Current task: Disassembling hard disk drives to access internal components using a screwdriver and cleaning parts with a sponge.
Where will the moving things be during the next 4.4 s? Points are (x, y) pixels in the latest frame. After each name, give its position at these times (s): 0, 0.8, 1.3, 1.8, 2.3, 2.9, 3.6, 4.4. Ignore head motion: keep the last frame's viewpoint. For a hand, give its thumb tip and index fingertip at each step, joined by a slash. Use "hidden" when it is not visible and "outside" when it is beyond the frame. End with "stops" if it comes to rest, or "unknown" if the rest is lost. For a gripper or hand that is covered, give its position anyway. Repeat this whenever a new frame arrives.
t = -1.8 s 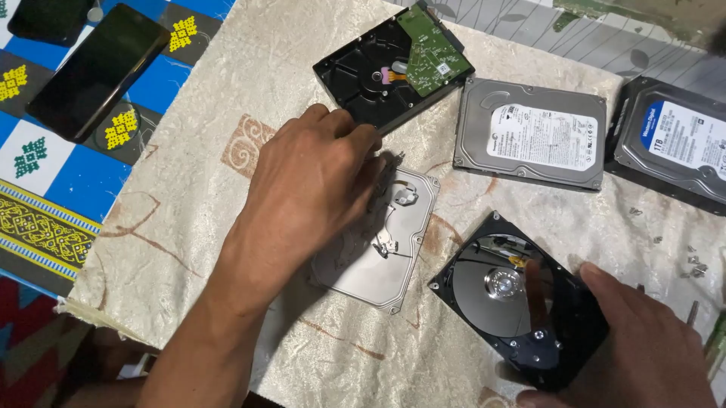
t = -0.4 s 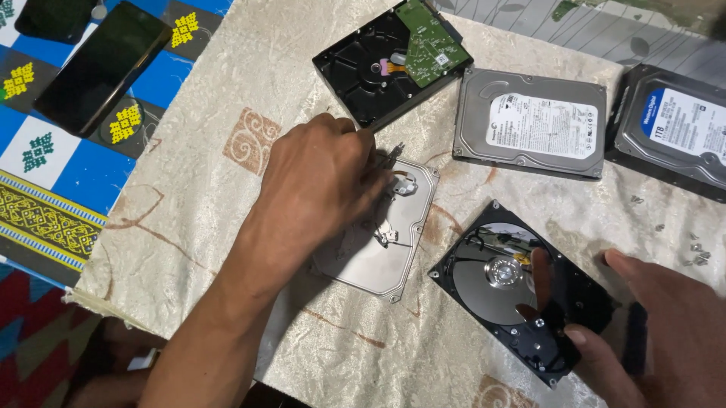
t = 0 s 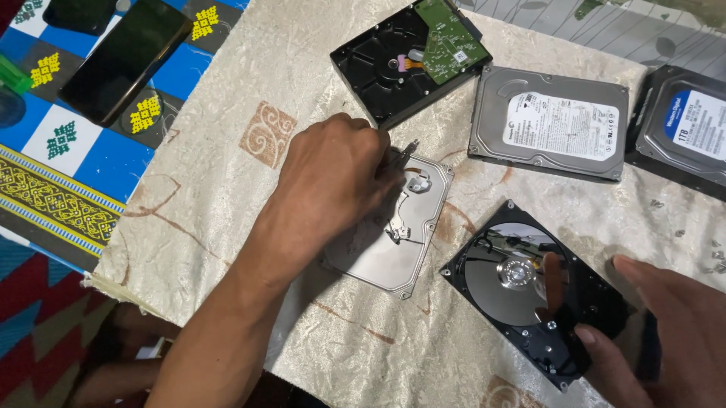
hard drive actuator arm with ribbon cable: (398, 162) (400, 161) (446, 175) (524, 235) (575, 284) (569, 290) (558, 285) (546, 287)
left hand: (399, 178)/(366, 169) (390, 184)/(381, 179) (434, 193)/(427, 186) (506, 258)/(493, 243) (558, 314)/(542, 298) (551, 311)/(539, 300) (548, 304)/(549, 295) (550, 289)/(539, 293)
right hand: (584, 335)/(624, 263) (676, 316)/(715, 262) (656, 320)/(681, 270) (572, 354)/(605, 273) (544, 354)/(582, 286) (600, 322)/(595, 298) (590, 322)/(586, 310) (581, 324)/(568, 299)

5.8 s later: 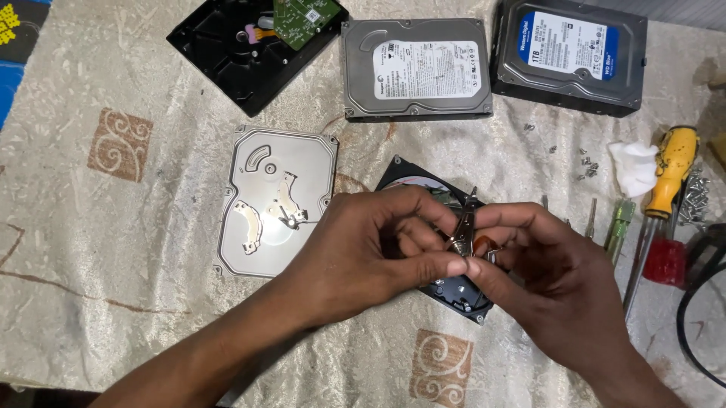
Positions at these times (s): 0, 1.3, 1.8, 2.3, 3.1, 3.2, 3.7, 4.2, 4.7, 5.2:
hard drive actuator arm with ribbon cable: (464, 232) (503, 214) (455, 164) (456, 158) stops
curved metal magnet bracket: (250, 226) (250, 226) hidden hidden hidden hidden (256, 229) (256, 223) (264, 221) (274, 238)
left hand: (464, 272)/(458, 239) (422, 221)/(431, 236) (279, 126)/(273, 151) (212, 207)/(226, 196) (237, 247)/(230, 218) (240, 251)/(235, 219) (265, 251)/(251, 229) (250, 242)/(246, 220) (254, 252)/(255, 217) (274, 248)/(277, 236)
right hand: (471, 269)/(476, 222) (501, 244)/(512, 214) (478, 171)/(461, 164) (478, 175)/(462, 136) (515, 202)/(507, 158) (530, 215)/(519, 171) (539, 243)/(530, 204) (528, 253)/(517, 220) (530, 263)/(519, 227) (529, 263)/(513, 239)

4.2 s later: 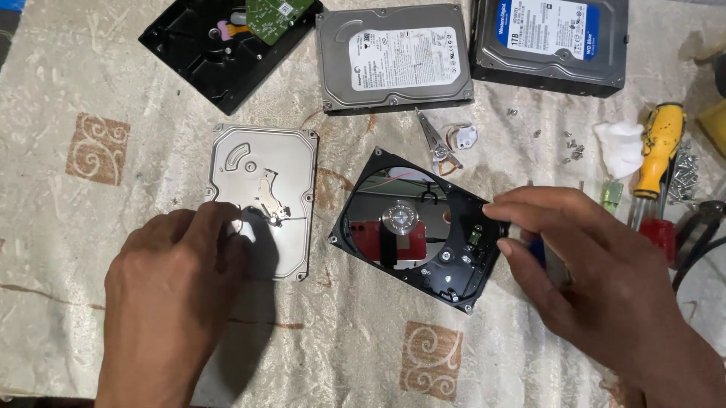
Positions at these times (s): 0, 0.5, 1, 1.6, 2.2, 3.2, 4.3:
curved metal magnet bracket: (236, 227) (244, 224) (250, 241) (502, 255) (464, 257) (446, 270) (446, 269)
left hand: (231, 245)/(225, 223) (235, 256)/(235, 220) (250, 251)/(253, 238) (447, 276)/(488, 259) (410, 211)/(420, 214) (414, 226)/(416, 207) (421, 233)/(417, 227)
right hand: (506, 244)/(493, 211) (508, 254)/(496, 218) (506, 255)/(489, 230) (515, 257)/(520, 236) (496, 248)/(494, 237) (462, 254)/(461, 246) (466, 252)/(464, 251)

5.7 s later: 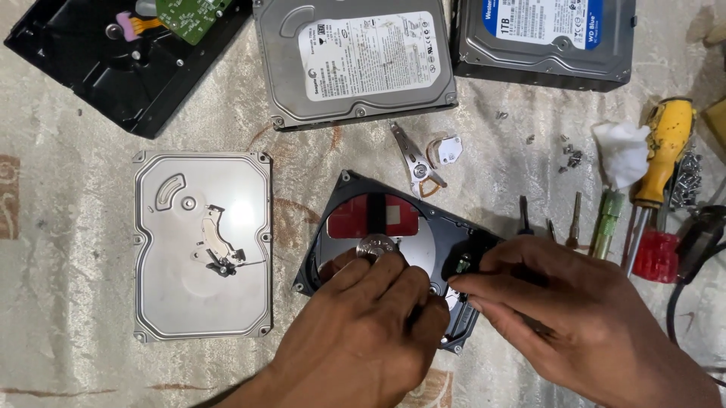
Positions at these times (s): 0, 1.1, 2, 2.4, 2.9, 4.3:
curved metal magnet bracket: (453, 298) (433, 309) (434, 305) (437, 301) (437, 299) (435, 307)
left hand: (423, 308)/(420, 311) (395, 292)/(387, 299) (425, 311)/(412, 282) (427, 310)/(408, 284) (447, 315)/(421, 308) (424, 349)/(411, 342)
right hand: (477, 303)/(452, 279) (484, 318)/(445, 302) (476, 330)/(426, 315) (476, 332)/(441, 311) (487, 352)/(436, 316) (478, 334)/(442, 309)

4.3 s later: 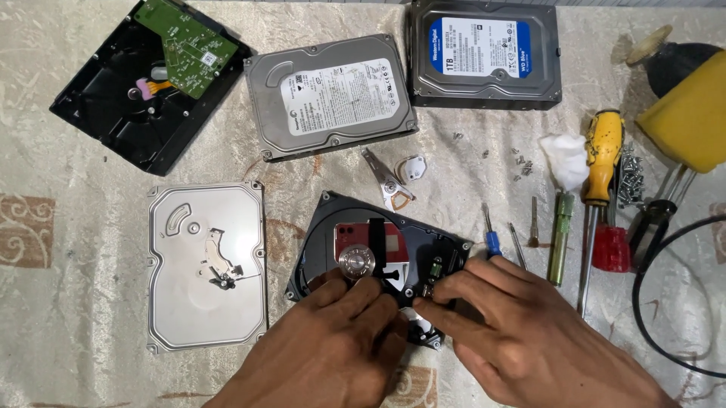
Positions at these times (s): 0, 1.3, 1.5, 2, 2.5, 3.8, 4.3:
long screwdriver with blue and clear handle: (516, 245) (516, 245) (516, 245) (546, 301) (561, 275) (574, 278) (557, 283)
left hand: (398, 340)/(389, 337) (406, 342)/(414, 303) (407, 304)/(409, 279) (462, 129)/(468, 143) (468, 108)/(482, 120) (384, 290)/(397, 269) (388, 279)/(401, 262)
right hand: (451, 328)/(414, 305) (585, 237)/(592, 219) (543, 294)/(573, 308) (537, 317)/(583, 338) (553, 289)/(577, 299) (577, 349)/(623, 263) (615, 309)/(563, 265)

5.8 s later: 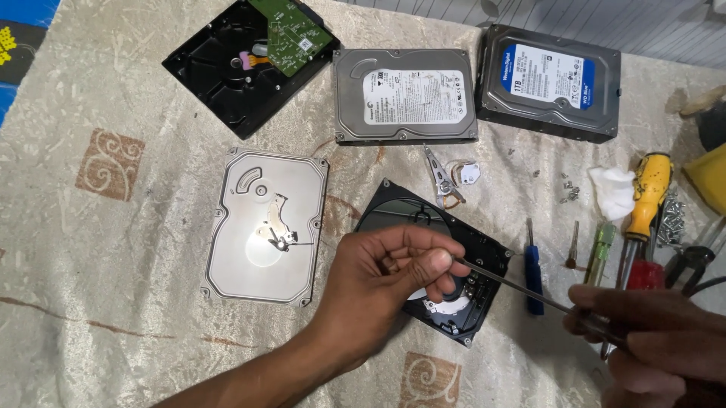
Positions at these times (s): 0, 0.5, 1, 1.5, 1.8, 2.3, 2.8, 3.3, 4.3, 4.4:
long screwdriver with blue and clear handle: (579, 318) (585, 326) (583, 323) (593, 316) (581, 323) (578, 333) (563, 342) (549, 349) (615, 349) (606, 348)
left hand: (452, 260)/(460, 253) (455, 268)/(464, 264) (450, 259)/(460, 256) (447, 256)/(457, 256) (442, 254)/(453, 252) (445, 258)/(456, 255) (443, 257)/(454, 256) (447, 263)/(453, 261) (462, 268)/(472, 258) (462, 276)/(465, 273)
right hand: (639, 346)/(575, 296) outside/(605, 402) (646, 338)/(581, 307) (643, 307)/(592, 324) (623, 332)/(570, 326) (618, 363)/(587, 345) unknown

